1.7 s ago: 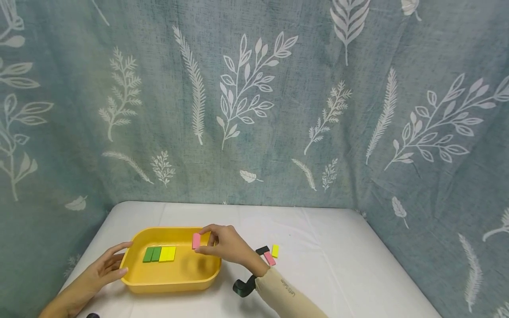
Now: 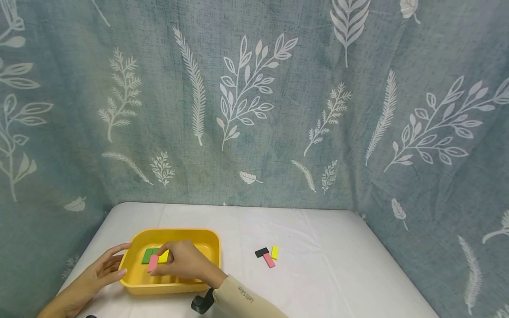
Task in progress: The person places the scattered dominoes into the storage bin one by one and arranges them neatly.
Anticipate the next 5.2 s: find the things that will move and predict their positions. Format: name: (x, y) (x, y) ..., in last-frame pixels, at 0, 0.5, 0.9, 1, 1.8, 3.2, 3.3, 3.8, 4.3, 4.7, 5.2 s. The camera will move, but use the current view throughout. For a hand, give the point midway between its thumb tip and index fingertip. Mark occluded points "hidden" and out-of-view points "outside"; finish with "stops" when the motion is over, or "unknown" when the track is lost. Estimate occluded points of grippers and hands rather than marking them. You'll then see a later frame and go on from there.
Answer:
pink domino: (154, 263) (146, 269) stops
right hand: (164, 261) (157, 266) (156, 269) (155, 269) (156, 268) (157, 265) (161, 263) (185, 251) (209, 244) (227, 239) (255, 238)

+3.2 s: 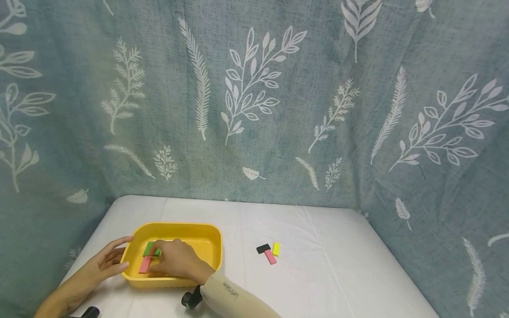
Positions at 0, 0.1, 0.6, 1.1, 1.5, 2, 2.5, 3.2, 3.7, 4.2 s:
right hand: (159, 260) (163, 258) (187, 247) (212, 240) (230, 235) (258, 235) (278, 240) (284, 246) stops

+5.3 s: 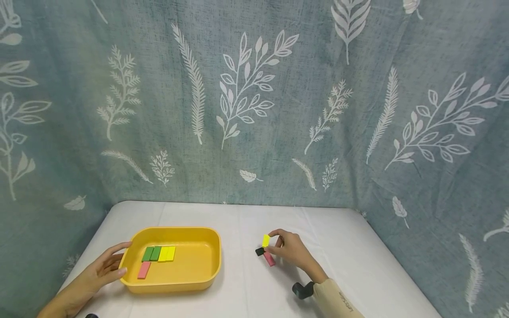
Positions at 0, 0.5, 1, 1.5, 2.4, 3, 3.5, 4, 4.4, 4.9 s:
yellow domino: (266, 240) (256, 238) (248, 236) (240, 235) (215, 238) (196, 243) (183, 247) (171, 254) (162, 259) (155, 264)
right hand: (273, 239) (263, 237) (255, 235) (247, 234) (224, 237) (206, 241) (193, 245) (181, 251) (174, 256) (167, 261)

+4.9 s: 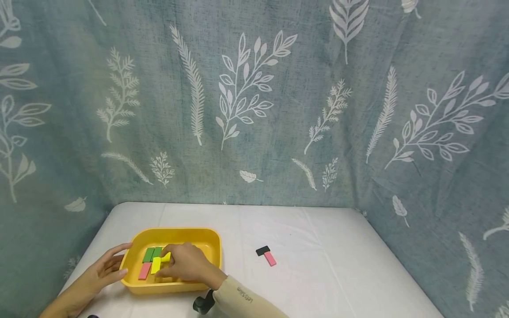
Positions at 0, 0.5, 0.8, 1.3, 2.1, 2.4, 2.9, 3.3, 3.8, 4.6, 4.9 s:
right hand: (168, 262) (165, 264) (163, 266) (163, 266) (162, 268) (161, 268) (176, 253) (203, 240) (236, 238) (272, 246) (277, 250)

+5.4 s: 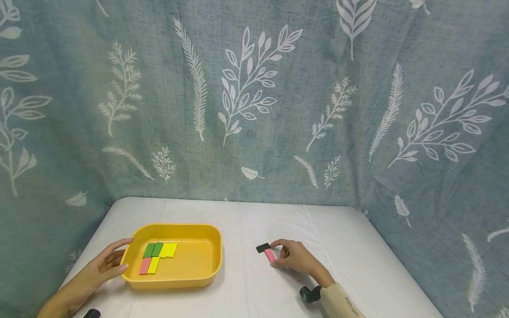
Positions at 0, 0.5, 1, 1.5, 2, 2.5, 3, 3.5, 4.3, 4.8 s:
pink domino: (270, 255) (270, 255) (269, 258) (270, 260) (271, 258) (266, 251) (257, 245) (249, 240) (235, 236) (222, 236)
right hand: (276, 252) (276, 252) (276, 254) (277, 256) (278, 256) (271, 249) (264, 243) (256, 239) (243, 235) (230, 236)

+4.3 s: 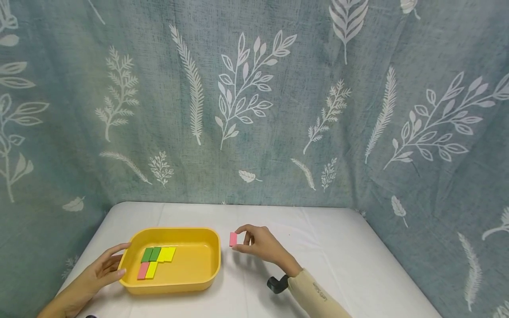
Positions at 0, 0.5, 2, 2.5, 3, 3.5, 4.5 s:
pink domino: (233, 239) (220, 239) (182, 253) (170, 261) (164, 266) (161, 269) (158, 270)
right hand: (241, 238) (228, 239) (192, 250) (181, 257) (176, 263) (173, 266) (170, 266)

